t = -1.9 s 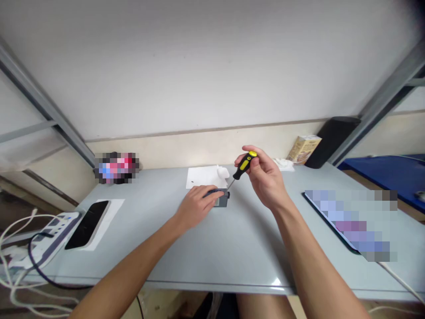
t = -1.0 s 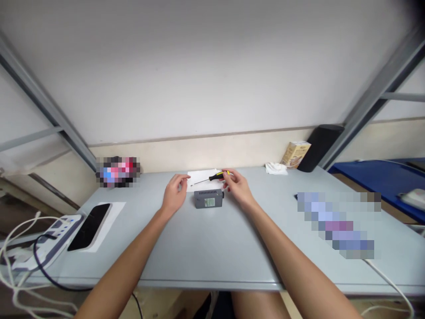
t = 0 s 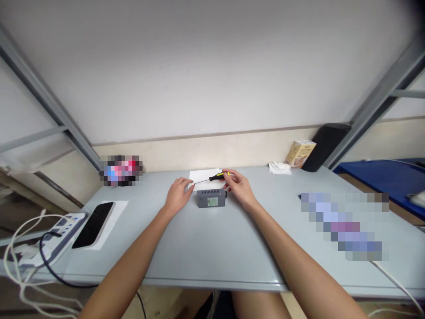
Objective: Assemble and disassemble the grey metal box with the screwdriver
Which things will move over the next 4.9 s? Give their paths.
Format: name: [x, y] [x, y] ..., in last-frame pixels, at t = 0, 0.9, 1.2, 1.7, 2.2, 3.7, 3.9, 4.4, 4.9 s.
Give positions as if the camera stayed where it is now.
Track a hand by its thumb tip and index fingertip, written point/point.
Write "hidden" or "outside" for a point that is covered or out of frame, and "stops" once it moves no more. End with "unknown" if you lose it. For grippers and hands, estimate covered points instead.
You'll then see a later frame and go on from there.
black and yellow screwdriver: [214, 178] [213, 178] [214, 179] [215, 179] [215, 179] [233, 167] [232, 167] [235, 164] [232, 173]
left hand: [192, 186]/[194, 183] [193, 185]/[194, 187] [194, 186]/[194, 188] [195, 186]/[194, 188] [195, 187]/[195, 189] [207, 193]/[206, 195] [212, 208]/[212, 192] [210, 201]/[212, 197] [203, 185]/[200, 199]
right hand: [223, 172]/[221, 172] [223, 172]/[221, 172] [224, 172]/[221, 172] [225, 172]/[222, 172] [225, 172]/[222, 171] [247, 161]/[244, 163] [246, 161]/[242, 162] [254, 157]/[248, 158] [247, 160]/[242, 162]

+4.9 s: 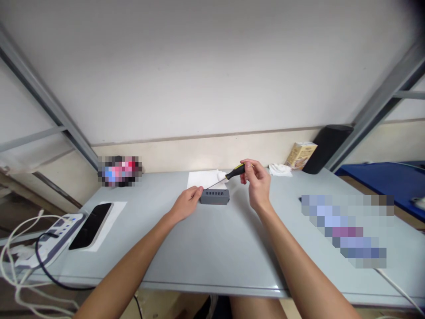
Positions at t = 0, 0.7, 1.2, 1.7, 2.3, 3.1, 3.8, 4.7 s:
black and yellow screwdriver: [230, 175] [226, 175] [229, 171] [212, 182] [214, 179] [214, 179] [215, 178] [252, 171]
left hand: [202, 187]/[199, 200] [204, 196]/[205, 193] [203, 198]/[204, 192] [187, 184]/[191, 184] [192, 187]/[192, 191] [192, 186]/[194, 190] [194, 187]/[198, 192] [210, 198]/[217, 190]
right hand: [246, 161]/[240, 164] [239, 164]/[235, 163] [244, 162]/[239, 164] [221, 174]/[219, 176] [226, 171]/[222, 173] [224, 172]/[222, 173] [226, 170]/[223, 169] [271, 155]/[263, 156]

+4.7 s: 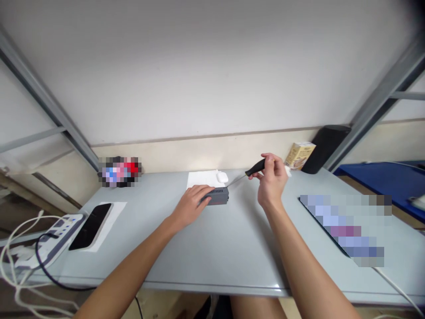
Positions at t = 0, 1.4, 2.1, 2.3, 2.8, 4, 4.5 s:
black and yellow screwdriver: [251, 171] [246, 172] [245, 173] [247, 173] [250, 174] [245, 177] [232, 188]
left hand: [210, 198]/[217, 190] [219, 201]/[227, 189] [219, 198]/[227, 189] [219, 198]/[227, 188] [217, 200]/[226, 191] [206, 190]/[209, 194] [208, 198]/[215, 194]
right hand: [270, 155]/[262, 156] [262, 158]/[255, 158] [260, 159]/[255, 160] [262, 158]/[257, 161] [263, 160]/[258, 165] [259, 160]/[250, 165] [235, 173]/[230, 179]

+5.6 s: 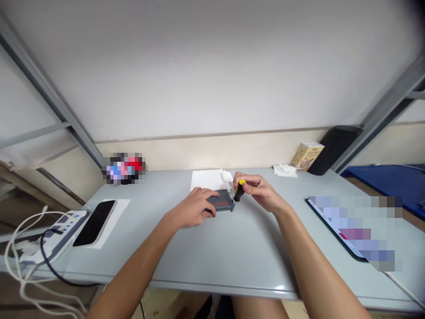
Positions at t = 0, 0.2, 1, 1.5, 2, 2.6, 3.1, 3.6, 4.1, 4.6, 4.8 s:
black and yellow screwdriver: [238, 193] [237, 193] [217, 180] [217, 180] [236, 173] [238, 178] [235, 180] [236, 182] [233, 183] [233, 185] [230, 188]
grey metal box: [219, 201] [219, 201] [217, 201] [217, 201] [218, 200] [216, 211] [216, 212] [209, 212] stops
left hand: [211, 214]/[213, 221] [212, 212]/[215, 218] [196, 184]/[199, 186] [198, 186]/[201, 187] [217, 200]/[212, 192] [205, 205]/[213, 194] [217, 200]/[219, 194] [211, 201]/[218, 195] [207, 197]/[217, 196] [213, 199]/[218, 198] [213, 200]/[218, 198]
right hand: [241, 185]/[236, 191] [241, 183]/[235, 188] [228, 174]/[224, 172] [228, 175]/[224, 172] [251, 163]/[245, 166] [250, 163]/[243, 167] [245, 165]/[239, 169] [246, 164]/[240, 169] [243, 167]/[237, 170] [240, 168]/[234, 172] [235, 171]/[230, 176]

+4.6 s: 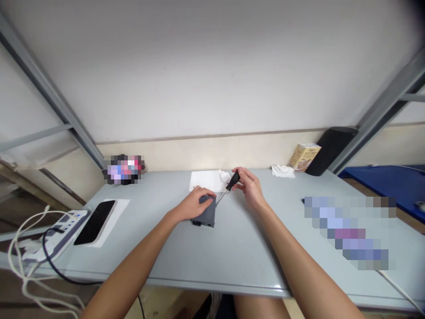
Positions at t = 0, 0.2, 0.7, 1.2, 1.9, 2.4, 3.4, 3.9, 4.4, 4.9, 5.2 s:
black and yellow screwdriver: [230, 185] [228, 188] [224, 193] [225, 194] [225, 193] [224, 194] [234, 179] stops
left hand: [211, 199]/[217, 198] [211, 200]/[217, 198] [212, 200]/[217, 198] [212, 201]/[217, 198] [211, 200]/[217, 198] [211, 200]/[217, 197] [207, 198]/[213, 191] [211, 195]/[211, 199] [195, 185]/[197, 188] stops
right hand: [237, 168]/[233, 172] [233, 172]/[228, 176] [227, 176]/[222, 182] [227, 176]/[222, 182] [228, 176]/[223, 181] [227, 176]/[222, 182] [248, 164]/[242, 168] [244, 166]/[239, 169] [249, 164]/[243, 168] [245, 165]/[240, 169] [243, 166]/[239, 170]

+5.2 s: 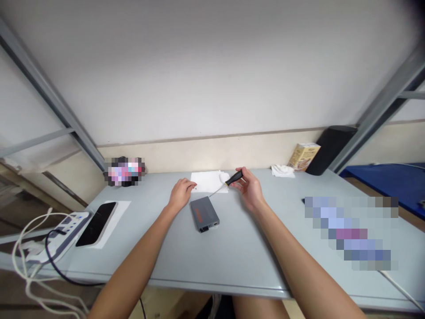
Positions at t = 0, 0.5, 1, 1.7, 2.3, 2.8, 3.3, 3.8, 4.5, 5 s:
black and yellow screwdriver: [230, 181] [232, 181] [231, 182] [224, 189] [223, 194] [224, 190] [211, 194] [220, 193] [231, 193] [227, 190]
grey metal box: [205, 214] [205, 214] [206, 214] [214, 211] [217, 212] [214, 210] [208, 210] [208, 210] [210, 210] [211, 211]
grey metal box cover: hidden hidden hidden hidden [220, 211] [218, 209] [213, 211] [222, 211] [233, 211] [233, 210]
left hand: [193, 185]/[197, 186] [199, 187]/[203, 187] [208, 202]/[202, 205] [206, 199]/[204, 205] [220, 228]/[222, 200] [212, 228]/[219, 195] [213, 224]/[217, 198] [209, 224]/[217, 200] [204, 222]/[216, 201] [216, 212]/[219, 204]
right hand: [242, 167]/[238, 171] [245, 166]/[240, 170] [242, 166]/[238, 173] [235, 175]/[232, 181] [232, 182]/[228, 184] [237, 171]/[232, 177] [209, 186]/[205, 187] [224, 174]/[219, 183] [238, 166]/[232, 178] [234, 171]/[227, 178]

